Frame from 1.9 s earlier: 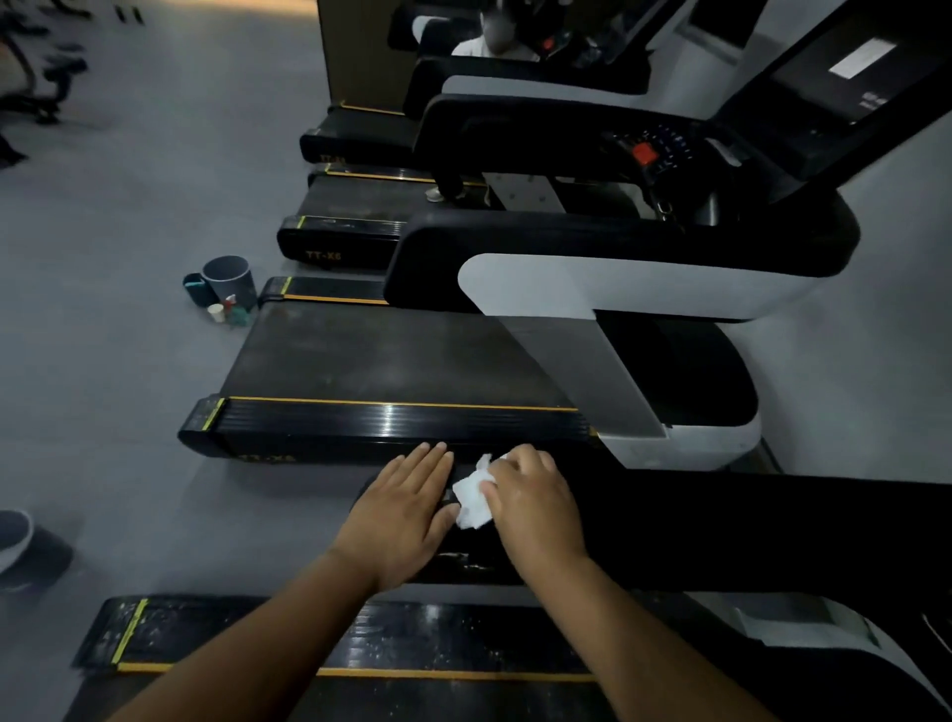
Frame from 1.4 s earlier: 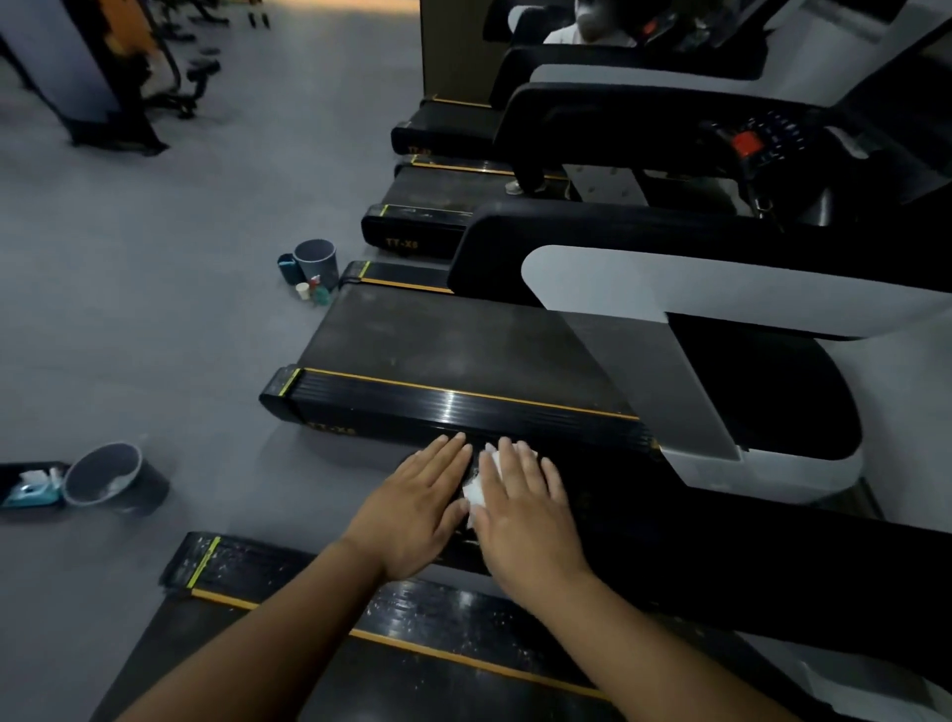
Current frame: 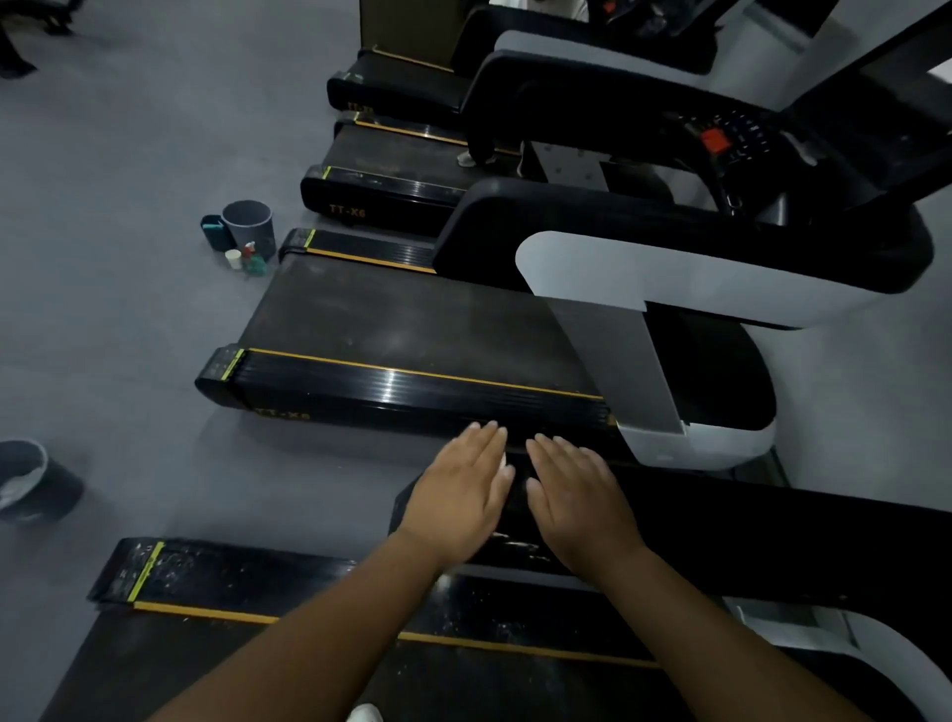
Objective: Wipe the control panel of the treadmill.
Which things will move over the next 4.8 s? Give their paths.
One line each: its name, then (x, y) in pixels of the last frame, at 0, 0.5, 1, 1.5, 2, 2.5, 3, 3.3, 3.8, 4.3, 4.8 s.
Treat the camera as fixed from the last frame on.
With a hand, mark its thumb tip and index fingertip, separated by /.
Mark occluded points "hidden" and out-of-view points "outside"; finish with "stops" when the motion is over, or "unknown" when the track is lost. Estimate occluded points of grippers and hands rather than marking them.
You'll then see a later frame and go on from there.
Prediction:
white cleaning wipe: (501, 463) (505, 448) (498, 456) (491, 465) (485, 474) (452, 468) (427, 484) (420, 491) (414, 502) (417, 503) (435, 489)
left hand: (509, 468)/(501, 428) (515, 513)/(516, 465) (517, 471)/(505, 440) (546, 488)/(531, 442) (484, 474)/(478, 434) (444, 470)/(436, 435) (419, 491)/(412, 457) (412, 499)/(407, 463) (407, 505)/(398, 474) (413, 516)/(397, 473) (436, 481)/(432, 444)
right hand: (533, 483)/(537, 456) (548, 484)/(536, 447) (549, 483)/(539, 444) (558, 482)/(550, 432) (509, 511)/(523, 457) (478, 534)/(476, 430) (442, 523)/(435, 437) (434, 516)/(429, 446) (423, 511)/(421, 457) (421, 526)/(408, 438) (418, 519)/(408, 428)

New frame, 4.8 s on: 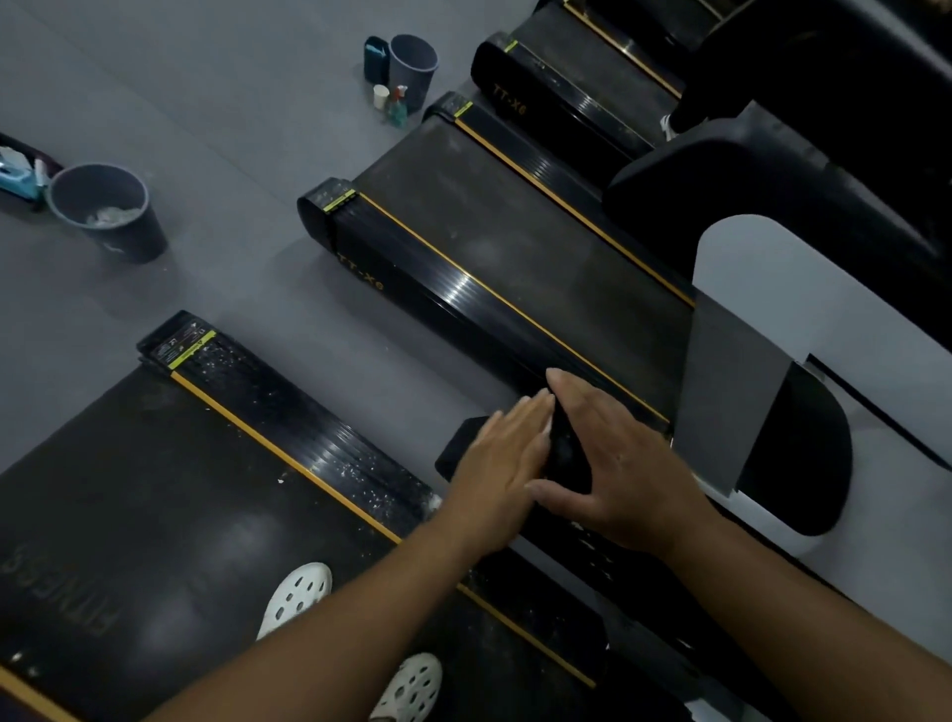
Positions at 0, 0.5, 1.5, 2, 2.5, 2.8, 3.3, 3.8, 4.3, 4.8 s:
white cleaning wipe: (532, 442) (577, 443) (767, 537) (739, 523) (728, 555) (743, 554) (681, 576) (613, 542) (517, 465) (497, 482)
left hand: (542, 436)/(551, 392) (586, 447)/(600, 404) (624, 495)/(648, 441) (608, 507)/(634, 458) (543, 524)/(630, 454) (548, 525)/(631, 458) (550, 506)/(611, 473) (511, 495)/(554, 474) (468, 480)/(503, 451) (449, 484)/(491, 457)
right hand: (529, 476)/(551, 364) (543, 497)/(580, 387) (664, 497)/(711, 483) (683, 527)/(710, 510) (693, 587)/(758, 563) (713, 567)/(750, 561) (609, 553)/(697, 571) (545, 514)/(627, 538) (473, 472)/(516, 476) (476, 490)/(498, 492)

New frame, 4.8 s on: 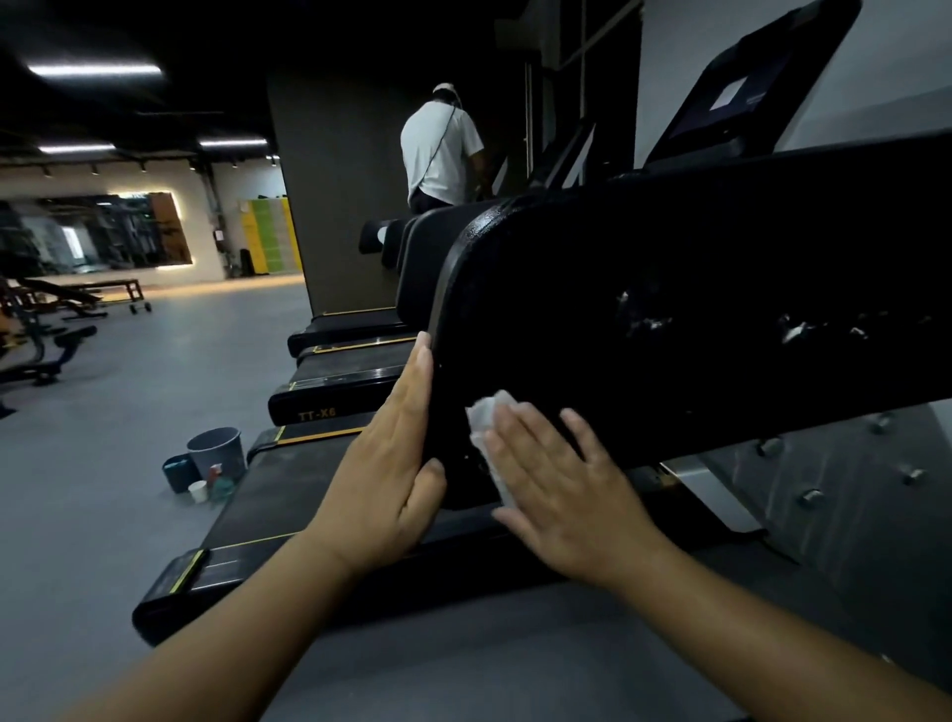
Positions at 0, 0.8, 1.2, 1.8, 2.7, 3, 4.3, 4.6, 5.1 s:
white cleaning wipe: (489, 432) (430, 426) (495, 370) (527, 463) (539, 329) (598, 301) (605, 280) (594, 398) (635, 293)
left hand: (434, 457)/(426, 343) (415, 506)/(418, 390) (425, 495)/(413, 386) (421, 481)/(419, 367) (454, 413)/(425, 332) (478, 375)/(469, 299) (543, 327)/(561, 257) (538, 346)/(560, 280) (543, 339)/(573, 273)
right hand: (494, 494)/(492, 417) (452, 481)/(430, 419) (528, 420)/(497, 368) (509, 540)/(523, 467) (499, 423)/(533, 350) (543, 400)/(589, 328) (572, 383)/(594, 316) (548, 487)/(578, 423) (574, 382)/(624, 314)

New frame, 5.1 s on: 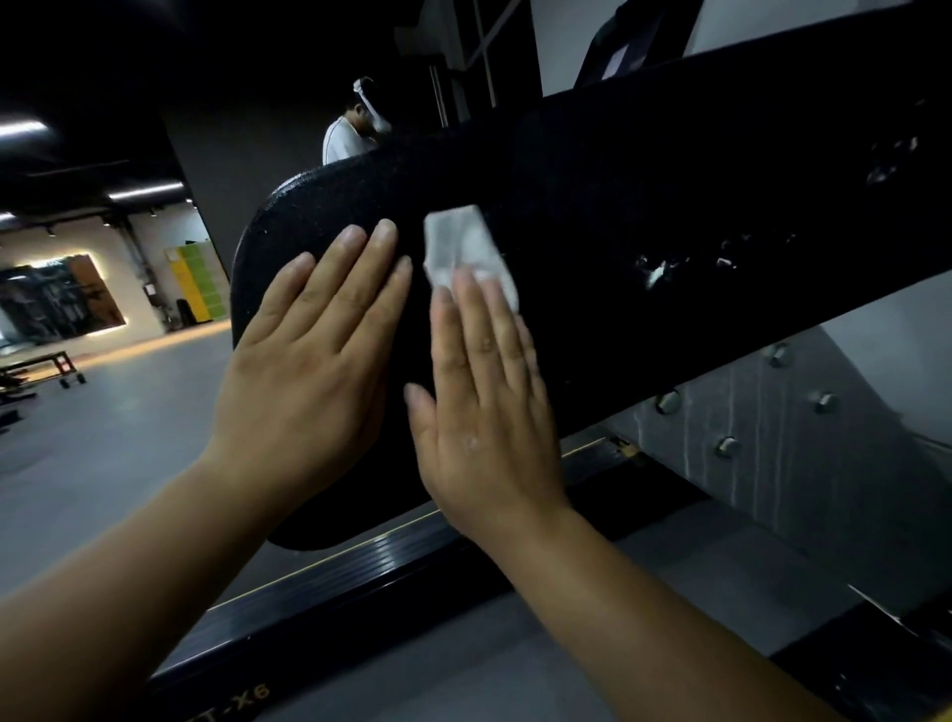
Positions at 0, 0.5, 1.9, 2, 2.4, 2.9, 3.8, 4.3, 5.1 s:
white cleaning wipe: (466, 258) (464, 285) (621, 244) (617, 313) (617, 259) (726, 128) (683, 256) (744, 309) (832, 230)
left hand: (377, 330)/(389, 247) (393, 326)/(400, 237) (545, 311)/(549, 225) (546, 311)/(547, 224) (549, 305)/(552, 223) (587, 232)/(586, 153) (624, 272)/(625, 183) (672, 318)/(686, 243) (772, 280)/(813, 169)
right hand: (422, 373)/(458, 284) (460, 374)/(477, 291) (566, 351)/(606, 273) (585, 404)/(613, 323) (591, 354)/(612, 271) (677, 215)/(709, 147) (656, 365)/(673, 277) (709, 394)/(737, 315) (785, 300)/(826, 230)

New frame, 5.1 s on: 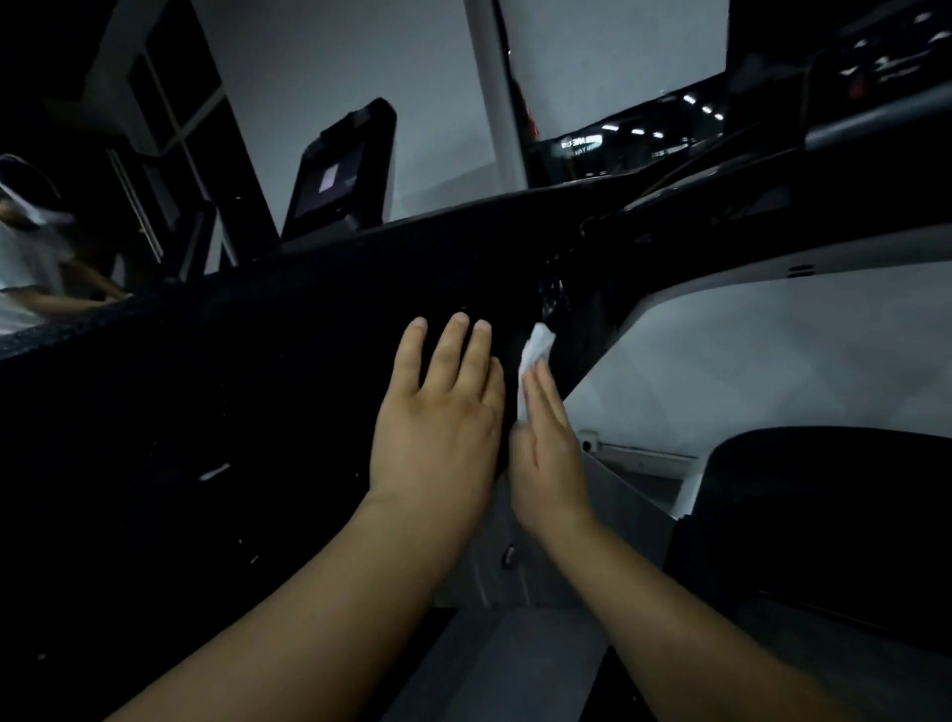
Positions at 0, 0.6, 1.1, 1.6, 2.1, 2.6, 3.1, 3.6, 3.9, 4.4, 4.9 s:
white cleaning wipe: (534, 357) (521, 333) (561, 261) (556, 290) (549, 277) (543, 223) (498, 213) (413, 316) (423, 302) (431, 441) (407, 371)
left hand: (507, 416)/(511, 323) (536, 409)/(524, 293) (553, 377)/(515, 261) (536, 348)/(512, 265) (538, 348)/(510, 267) (501, 336)/(459, 252) (485, 342)/(452, 259) (407, 408)/(362, 316) (398, 433)/(354, 348) (370, 489)/(343, 403) (356, 543)/(326, 460)
right hand: (519, 419)/(530, 356) (517, 383)/(520, 335) (551, 307)/(558, 263) (547, 350)/(561, 298) (550, 332)/(556, 277) (540, 240)/(552, 203) (483, 245)/(478, 205) (433, 396)/(418, 311) (425, 381)/(422, 297) (454, 502)/(436, 425) (422, 439)/(416, 349)

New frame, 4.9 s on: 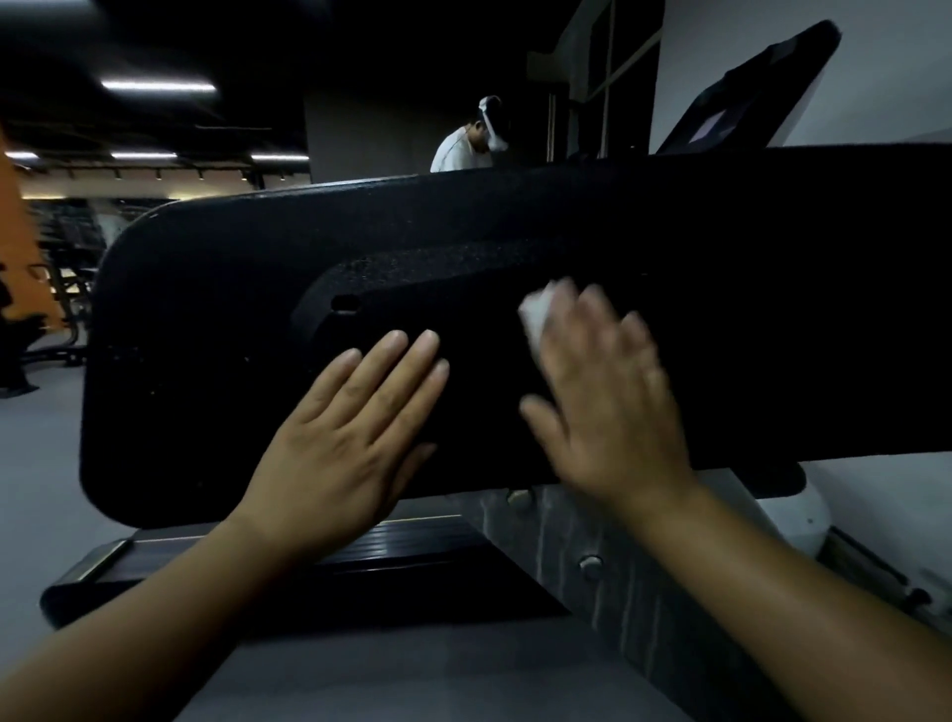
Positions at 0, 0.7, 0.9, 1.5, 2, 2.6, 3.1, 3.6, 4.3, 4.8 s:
white cleaning wipe: (538, 313) (534, 379) (532, 328) (328, 402) (253, 364) (132, 403) (154, 467) (269, 418) (451, 439) (456, 383)
left hand: (425, 426)/(430, 350) (399, 437)/(404, 363) (375, 447)/(366, 369) (294, 501)/(256, 426) (225, 476)/(159, 417) (192, 514)/(93, 447) (191, 546)/(77, 479) (208, 565)/(134, 471) (335, 562)/(302, 459) (408, 573)/(384, 470)
right hand: (526, 384)/(555, 294) (547, 441)/(519, 379) (540, 392)/(524, 331) (332, 486)/(300, 417) (281, 456)/(241, 377) (172, 501)/(124, 429) (209, 536)/(135, 491) (316, 485)/(245, 433) (501, 486)/(421, 463) (484, 447)/(430, 399)

